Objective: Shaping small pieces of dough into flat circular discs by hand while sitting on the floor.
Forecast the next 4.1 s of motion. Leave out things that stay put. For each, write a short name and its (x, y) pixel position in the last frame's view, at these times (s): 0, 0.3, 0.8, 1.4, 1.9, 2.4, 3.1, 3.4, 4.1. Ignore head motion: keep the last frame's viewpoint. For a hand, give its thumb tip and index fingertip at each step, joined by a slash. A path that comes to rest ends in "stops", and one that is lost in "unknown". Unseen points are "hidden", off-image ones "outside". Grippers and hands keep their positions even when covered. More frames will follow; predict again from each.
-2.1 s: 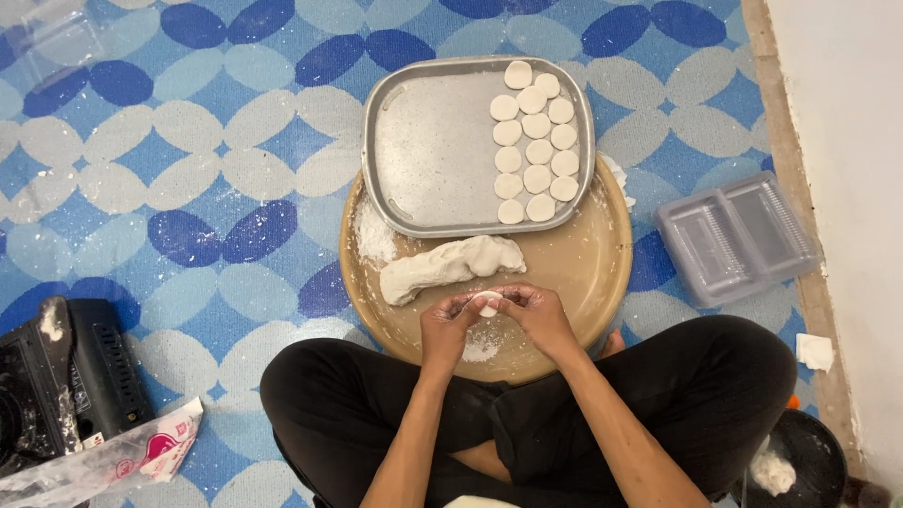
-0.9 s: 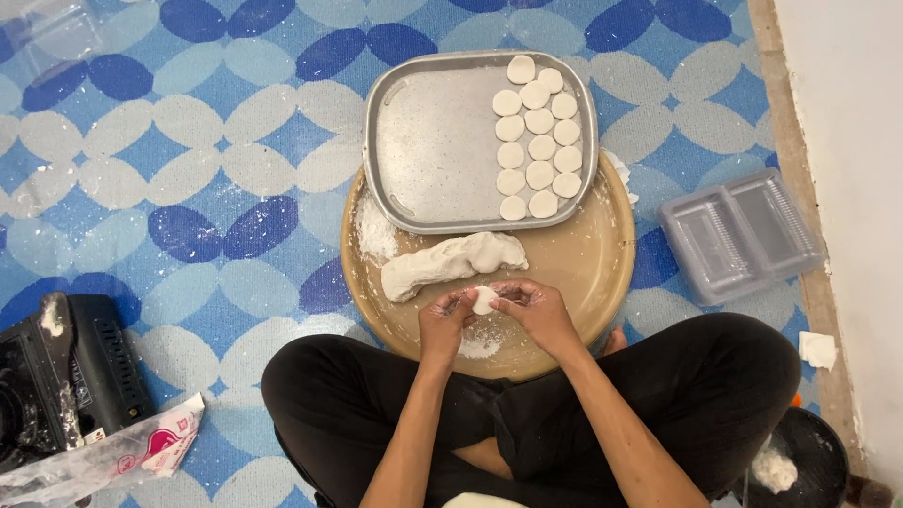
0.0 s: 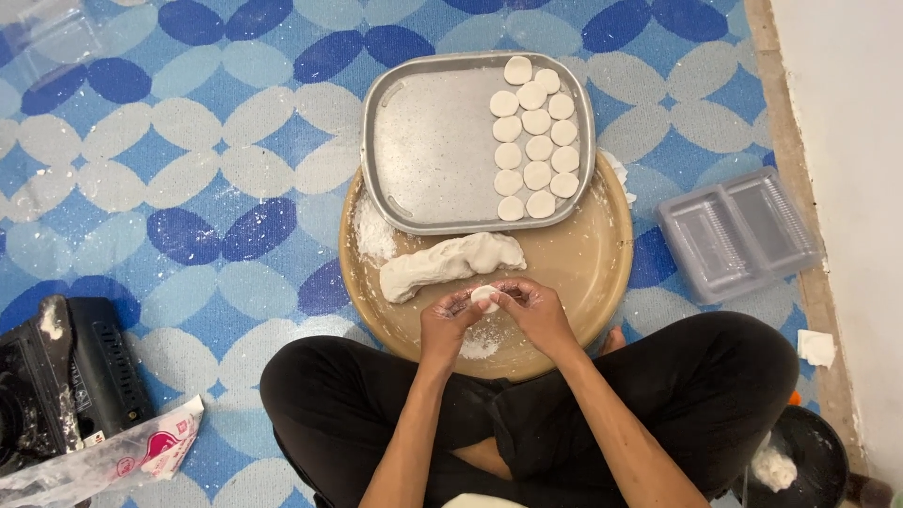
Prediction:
right hand: (495, 300)/(494, 288) (488, 297)/(491, 278) (495, 300)/(502, 268) (496, 302)/(495, 288) (492, 307)/(494, 282) (494, 301)/(494, 287) (492, 303)/(497, 283) (497, 298)/(496, 285) (484, 312)/(488, 284)

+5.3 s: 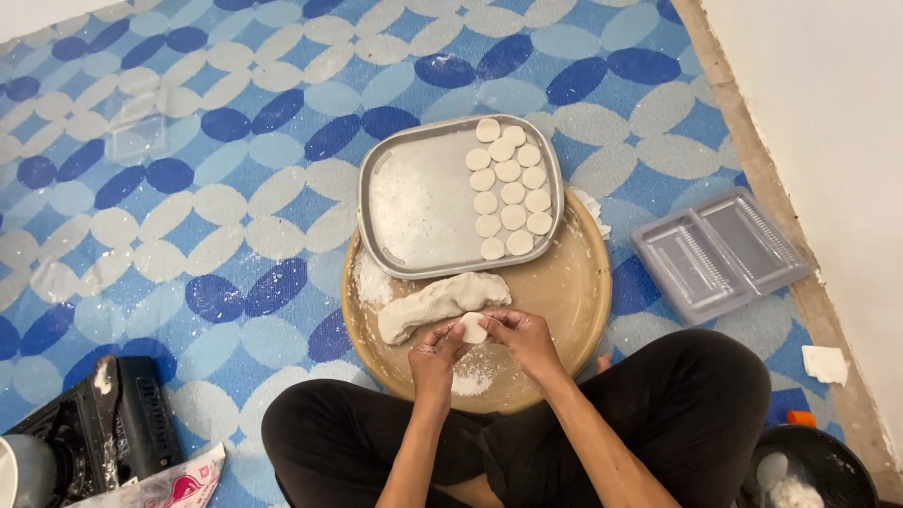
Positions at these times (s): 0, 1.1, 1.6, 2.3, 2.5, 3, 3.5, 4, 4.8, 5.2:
flat round dough disc: (473, 327) (468, 317) (471, 319) (473, 304) (471, 277) (467, 162) (463, 134) (464, 118) (477, 123) (477, 123)
left hand: (459, 327)/(457, 328) (459, 318)/(452, 311) (468, 323)/(462, 317) (475, 316)/(468, 306) (476, 300)/(469, 287) (461, 176)/(455, 168) (455, 155)/(451, 135) (452, 140)/(449, 122) (500, 288)/(499, 259) (494, 290)/(507, 274)
right hand: (481, 323)/(484, 316) (483, 319)/(481, 298) (477, 326)/(479, 298) (486, 312)/(489, 295) (488, 297)/(492, 282) (481, 173)/(480, 164) (476, 138)/(470, 130) (483, 126)/(474, 116) (516, 305)/(509, 268) (509, 297)/(511, 277)

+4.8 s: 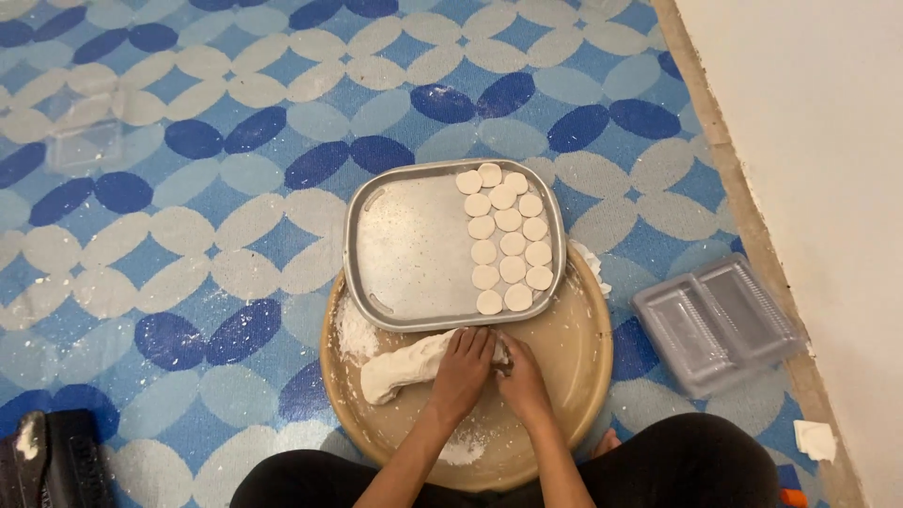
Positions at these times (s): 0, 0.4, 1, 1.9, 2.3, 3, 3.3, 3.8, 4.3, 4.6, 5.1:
large white dough log: (432, 360) (432, 358) (431, 362) (439, 364) (436, 369) (430, 381) (436, 401) (461, 368) (461, 367) (453, 360) (452, 363)
left hand: (488, 361)/(490, 330) (482, 360)/(498, 344) (486, 368)/(492, 343) (453, 392)/(434, 341) (450, 395)/(444, 350) (465, 408)/(449, 381) (454, 435)/(441, 369) (443, 412)/(443, 359) (489, 397)/(491, 345) (492, 378)/(491, 342) (513, 388)/(507, 340)
right hand: (504, 376)/(500, 334) (497, 369)/(501, 345) (492, 373)/(496, 349) (474, 382)/(489, 336) (469, 387)/(481, 340) (477, 398)/(478, 348) (491, 417)/(475, 381) (511, 410)/(500, 372) (501, 398)/(497, 351) (512, 388)/(507, 351) (522, 385)/(524, 349)

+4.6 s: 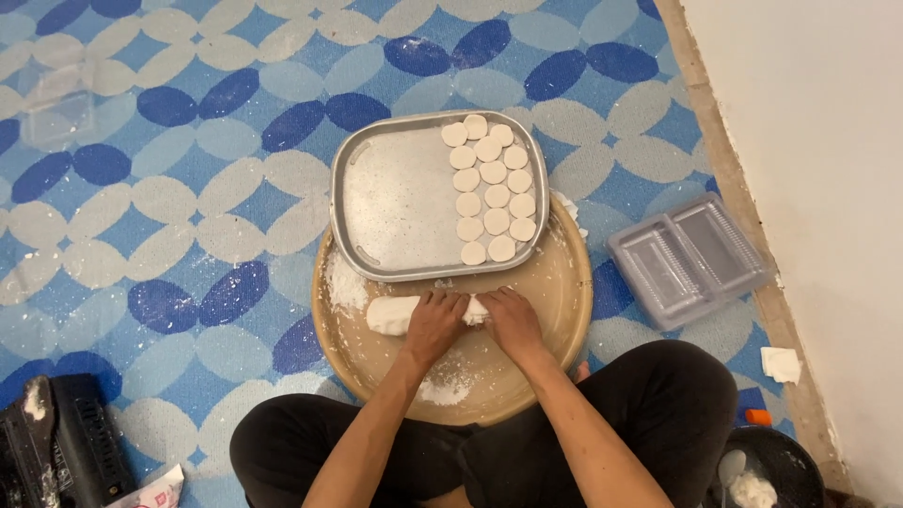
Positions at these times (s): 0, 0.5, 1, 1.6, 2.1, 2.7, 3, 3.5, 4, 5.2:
small lump of dough: hidden hidden hidden hidden (522, 298) (520, 299) (536, 287) (519, 341) hidden hidden
left hand: (473, 327)/(470, 292) (492, 330)/(484, 286) (499, 320)/(495, 298) (503, 311)/(497, 295) (503, 334)/(497, 295) (499, 326)/(503, 299) (509, 340)/(498, 292) (476, 324)/(468, 290) (410, 314)/(396, 296) (447, 342)/(451, 332)
right hand: (492, 331)/(485, 297) (501, 327)/(501, 294) (500, 319)/(501, 303) (510, 305)/(510, 294) (519, 300)/(523, 285) (512, 309)/(520, 289) (531, 291)/(540, 277) (525, 350)/(523, 342) (465, 346)/(454, 340) (482, 310)/(476, 313)

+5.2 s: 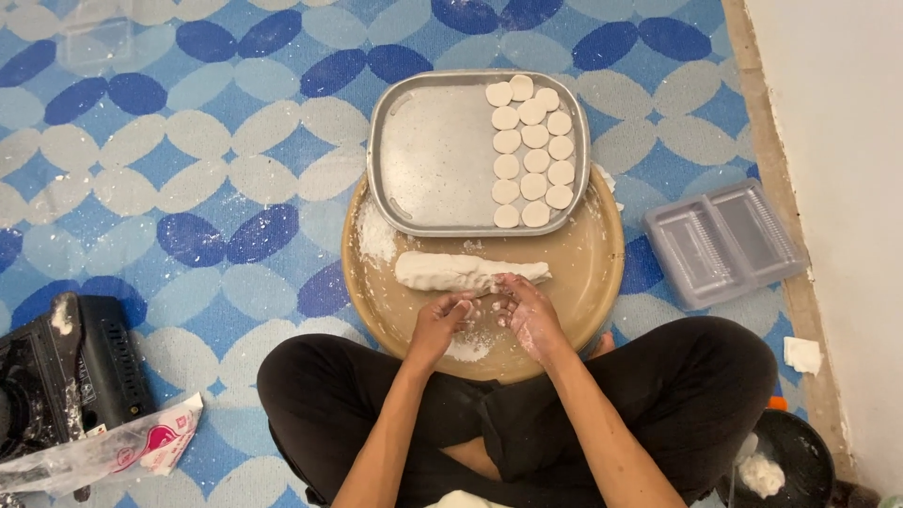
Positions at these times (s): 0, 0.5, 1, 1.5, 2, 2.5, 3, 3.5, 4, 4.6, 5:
small lump of dough: hidden (452, 297) (441, 299) (477, 302) (472, 311) (481, 318) (454, 300) (473, 314) (475, 308) (477, 300) (466, 309)
left hand: (471, 303)/(474, 295) (462, 297)/(458, 288) (448, 288)/(448, 277) (464, 295)/(471, 293) (466, 299)/(473, 300) (491, 327)/(484, 307) (443, 288)/(452, 288) (463, 304)/(474, 299) (471, 314)/(474, 300) (486, 312)/(481, 290) (458, 302)/(466, 300)
right hand: (509, 275)/(502, 278) (496, 309)/(493, 302) (485, 331)/(477, 315) (490, 307)/(488, 297) (479, 319)/(472, 305) (500, 308)/(495, 307) (479, 346)/(467, 325) (485, 321)/(479, 315) (481, 317)/(474, 308) (497, 299)/(491, 294) (470, 324)/(463, 303)

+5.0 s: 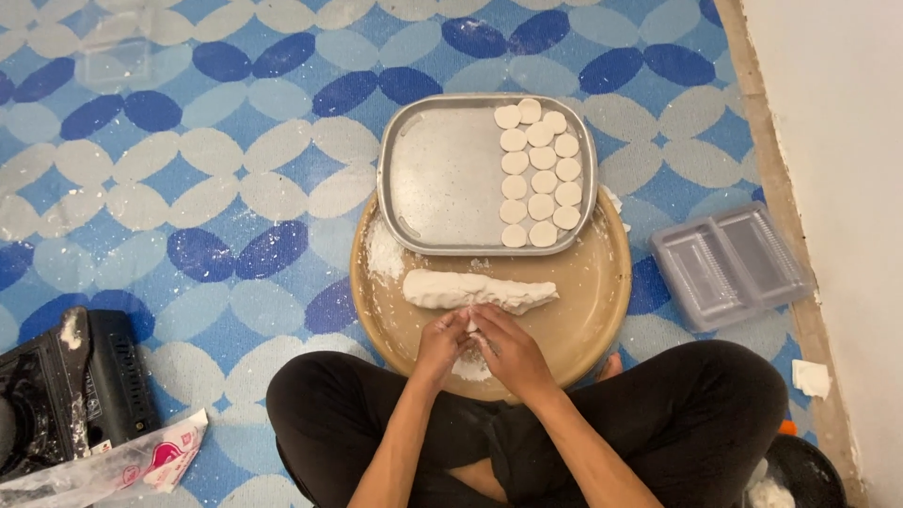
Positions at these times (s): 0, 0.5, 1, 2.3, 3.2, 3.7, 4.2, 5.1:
small lump of dough: (471, 322) (471, 317) (467, 315) (461, 307) (463, 313) (460, 317) (460, 321) (468, 307)
left hand: (462, 314)/(471, 313) (463, 312)/(469, 310) (474, 315)/(472, 309) (452, 298)/(457, 295) (456, 299)/(467, 297) (452, 299)/(466, 296) (452, 301)/(467, 296) (463, 300)/(467, 294)
right hand: (476, 337)/(469, 316) (472, 335)/(468, 313) (472, 339)/(481, 295) (484, 326)/(473, 291) (534, 301)/(533, 275) (509, 306)/(498, 287) (507, 299)/(501, 293) (476, 320)/(478, 285)

